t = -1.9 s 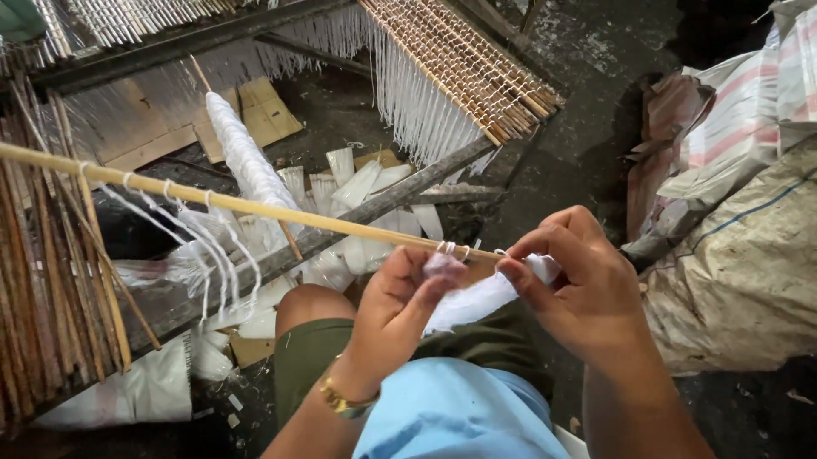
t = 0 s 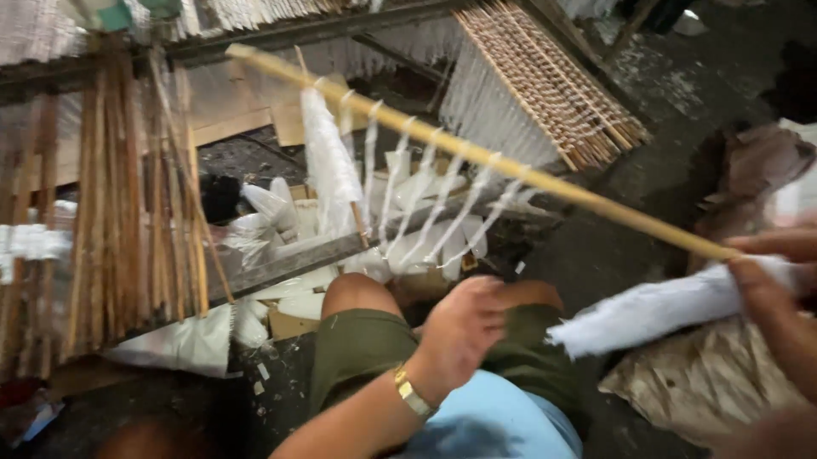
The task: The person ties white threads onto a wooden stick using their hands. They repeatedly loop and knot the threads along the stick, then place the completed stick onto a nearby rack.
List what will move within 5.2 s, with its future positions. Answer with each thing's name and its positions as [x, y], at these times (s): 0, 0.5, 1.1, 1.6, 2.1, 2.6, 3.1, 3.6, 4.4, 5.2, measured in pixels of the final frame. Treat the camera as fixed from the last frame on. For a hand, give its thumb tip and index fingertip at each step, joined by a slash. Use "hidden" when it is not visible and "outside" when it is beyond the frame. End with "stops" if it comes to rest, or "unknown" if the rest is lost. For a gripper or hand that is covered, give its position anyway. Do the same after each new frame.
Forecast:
light yellow wooden stick: [492, 161] [409, 212] [391, 198] [397, 186] [381, 195] [385, 187] [382, 177] [364, 172] [366, 167] [331, 143]
bundle of white threads: [670, 306] [597, 325] [581, 312] [589, 312] [583, 312] [577, 305] [572, 312] [581, 315] [584, 317] [559, 309]
left hand: [487, 284]/[490, 291] [535, 263]/[553, 254] [550, 278]/[556, 258] [579, 302]/[582, 293] [558, 286]/[545, 267] [553, 280]/[567, 290] [541, 277]/[558, 283] [510, 270]/[526, 259] [491, 248]/[495, 223] [436, 220]/[458, 234]
right hand: [735, 271]/[728, 251] [687, 304]/[660, 282] [633, 281]/[627, 272] [605, 290]/[612, 279] [608, 283]/[608, 282] [621, 282]/[608, 278] [632, 284]/[611, 270] [641, 281]/[617, 274] [643, 280]/[622, 275] [608, 279]/[608, 270]

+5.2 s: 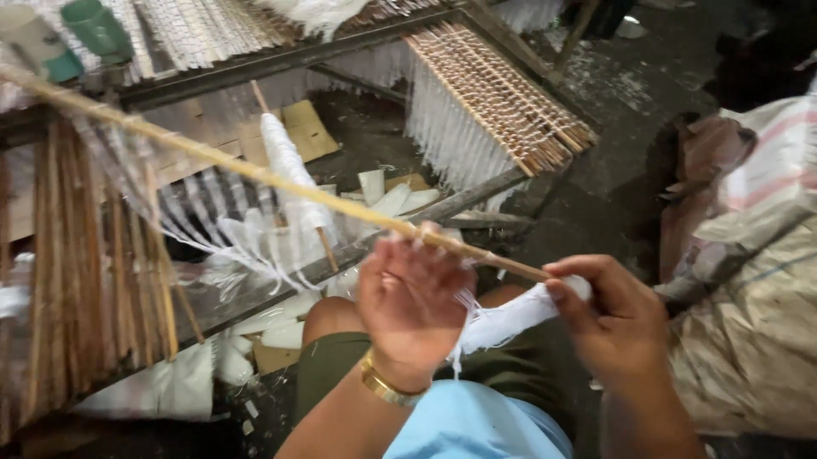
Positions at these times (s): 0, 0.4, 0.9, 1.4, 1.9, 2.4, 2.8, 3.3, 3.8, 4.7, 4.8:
light yellow wooden stick: [274, 180] [306, 192] [431, 140] [404, 193] [337, 164] [321, 184] [327, 177] [329, 189] [314, 191] [311, 208] [311, 208]
bundle of white threads: [514, 315] [546, 292] [632, 309] [597, 317] [578, 297] [555, 300] [525, 306] [529, 307] [542, 301] [531, 313] [517, 325]
left hand: [384, 243]/[404, 254] [332, 227]/[353, 239] [359, 300]/[373, 312] [462, 261]/[479, 211] [564, 309]/[563, 280] [537, 298]/[543, 290] [492, 276]/[498, 257] [477, 267]/[485, 246] [525, 295]/[524, 279] [516, 292]/[524, 290] [483, 280]/[496, 267]
right hand: [554, 281]/[555, 273] [585, 269]/[587, 266] [702, 246]/[697, 243] [676, 276]/[677, 259] [633, 271]/[598, 262] [574, 279]/[559, 268] [556, 273]/[558, 264] [548, 275]/[564, 272] [567, 274]/[551, 269] [541, 282]/[557, 284] [543, 281]/[561, 285]

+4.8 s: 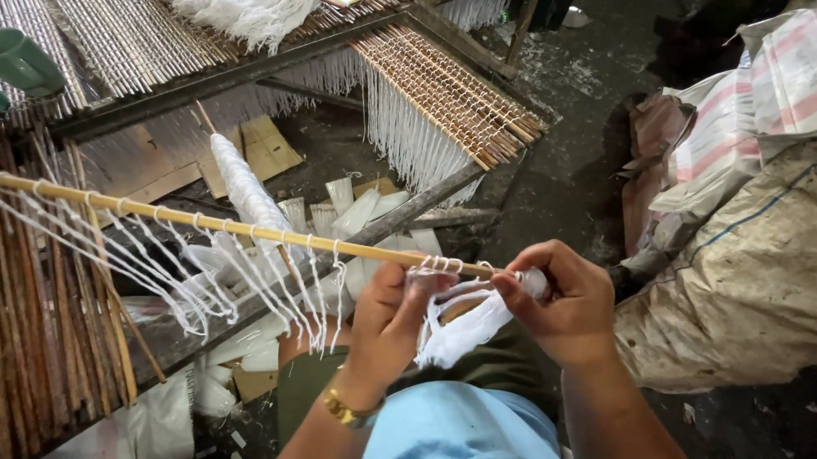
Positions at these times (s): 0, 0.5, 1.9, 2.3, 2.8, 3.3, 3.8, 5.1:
light yellow wooden stick: [249, 231] [232, 240] [258, 169] [246, 194] [239, 183] [240, 197] [243, 210] [203, 293]
bundle of white threads: [475, 323] [462, 310] [508, 269] [480, 302] [485, 289] [488, 293] [493, 295] [703, 278]
left hand: [434, 283]/[447, 267] [398, 285]/[408, 279] [462, 309]/[467, 310] [447, 261]/[458, 266] [491, 287]/[482, 272] [469, 281]/[457, 277] [488, 288]/[480, 281] [266, 284]/[286, 280]
right hand: [494, 276]/[513, 277] [499, 284]/[483, 256] [563, 228]/[541, 213] [518, 257]/[507, 245] [509, 261]/[499, 245] [512, 261]/[495, 244] [514, 261]/[496, 246] [720, 277]/[720, 252]

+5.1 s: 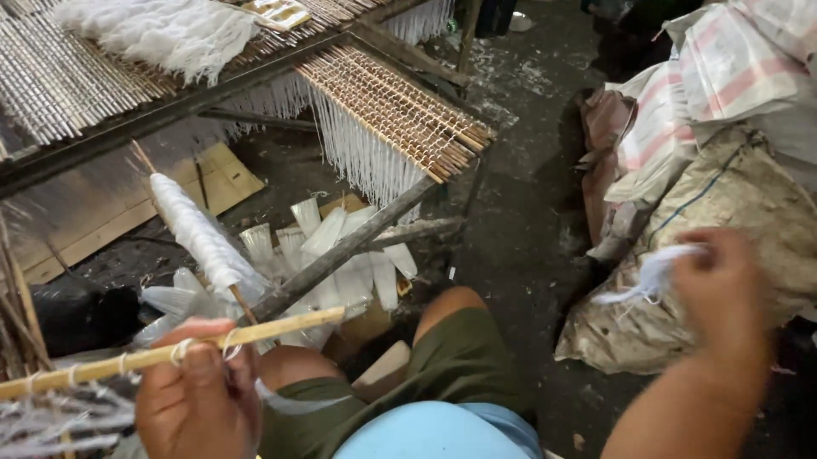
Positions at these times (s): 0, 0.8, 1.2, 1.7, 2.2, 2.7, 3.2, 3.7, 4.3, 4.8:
light yellow wooden stick: [128, 362] [215, 374] [15, 420] outside outside [137, 60] outside [288, 121] [321, 117] [325, 118]
bundle of white threads: [654, 272] [511, 338] [457, 363] stops
left hand: [202, 341]/[226, 332] [322, 352]/[334, 335] [381, 338]/[383, 303] [350, 326]/[359, 311] [319, 306]/[351, 334] [357, 330]/[366, 345] [351, 343]/[359, 351] [351, 343]/[356, 350] [349, 348]/[355, 350] [297, 372]/[311, 368]
right hand: [670, 268]/[666, 244] [420, 336]/[388, 329] [395, 322]/[382, 302] [417, 298]/[410, 290] [428, 292]/[408, 277] [470, 118]/[447, 107] [416, 9]/[401, 1] [407, 172]/[398, 161] [409, 184]/[406, 178] [415, 197]/[409, 188]

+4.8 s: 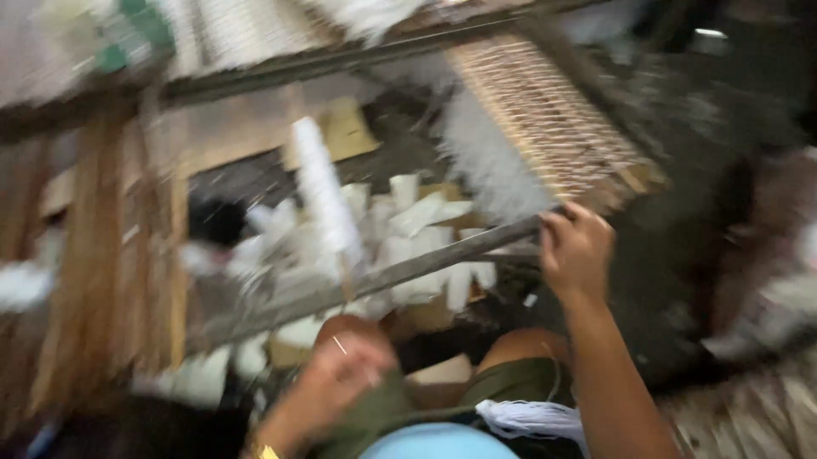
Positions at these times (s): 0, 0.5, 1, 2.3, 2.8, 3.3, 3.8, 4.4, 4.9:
light yellow wooden stick: [504, 130] [516, 151] stops
bundle of white threads: [534, 419] [534, 419] [534, 419] [533, 389] [439, 305] [313, 380] [358, 385] [457, 385] [521, 383]
thin brownish wooden stick: [163, 226] [155, 219] [650, 308] [654, 329] [555, 339] [348, 287] [298, 265] [367, 313] [447, 332]
left hand: [373, 371]/[384, 368] [175, 302]/[164, 288] [471, 399]/[449, 399] [473, 358]/[464, 323] [456, 307]/[453, 285] [268, 289]/[287, 282] [355, 314]/[387, 302] [362, 316]/[385, 301] [349, 315]/[375, 303]
right hand: [547, 229]/[543, 217] [559, 323]/[555, 306] [535, 342]/[520, 336] [587, 319]/[579, 320] [569, 326]/[545, 319] [653, 340]/[628, 341] [514, 406]/[509, 350] [516, 388]/[517, 364] [536, 367]/[529, 350]

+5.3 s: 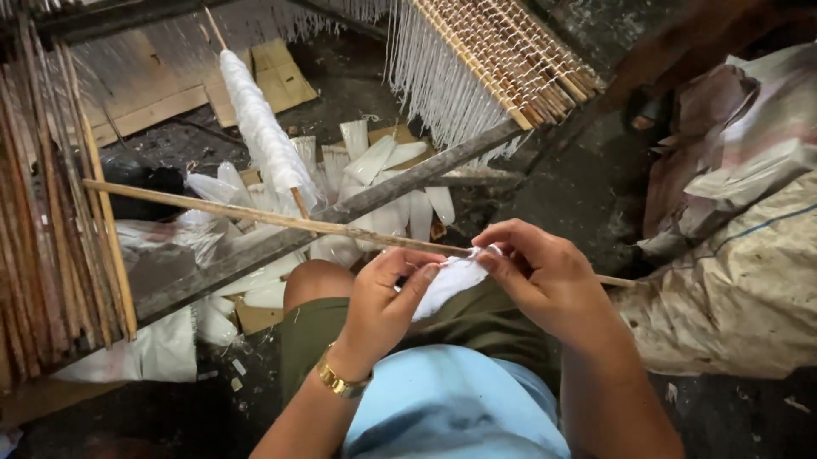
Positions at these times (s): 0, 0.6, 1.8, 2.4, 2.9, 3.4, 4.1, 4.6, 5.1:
bundle of white threads: [449, 279] [446, 281] [447, 281] [448, 275] [441, 283] [449, 280] [471, 288] [464, 278] [544, 265]
thin brownish wooden stick: [364, 235] [345, 236] [344, 233] [353, 232] [374, 229] [381, 231] [420, 237] [388, 217] [444, 211]
left hand: [440, 267]/[443, 260] [431, 272]/[431, 261] [434, 267]/[436, 260] [447, 276]/[437, 270] [400, 254]/[407, 248] [416, 262]/[425, 258] [389, 246]/[390, 240] [345, 215]/[369, 243] [301, 201]/[324, 215]
right hand: [489, 261]/[474, 241] [470, 274]/[465, 246] [470, 269]/[466, 253] [473, 255]/[459, 248] [470, 263]/[474, 244] [474, 260]/[481, 242] [504, 253]/[509, 239] [484, 246]/[484, 233] [567, 237]/[575, 231]

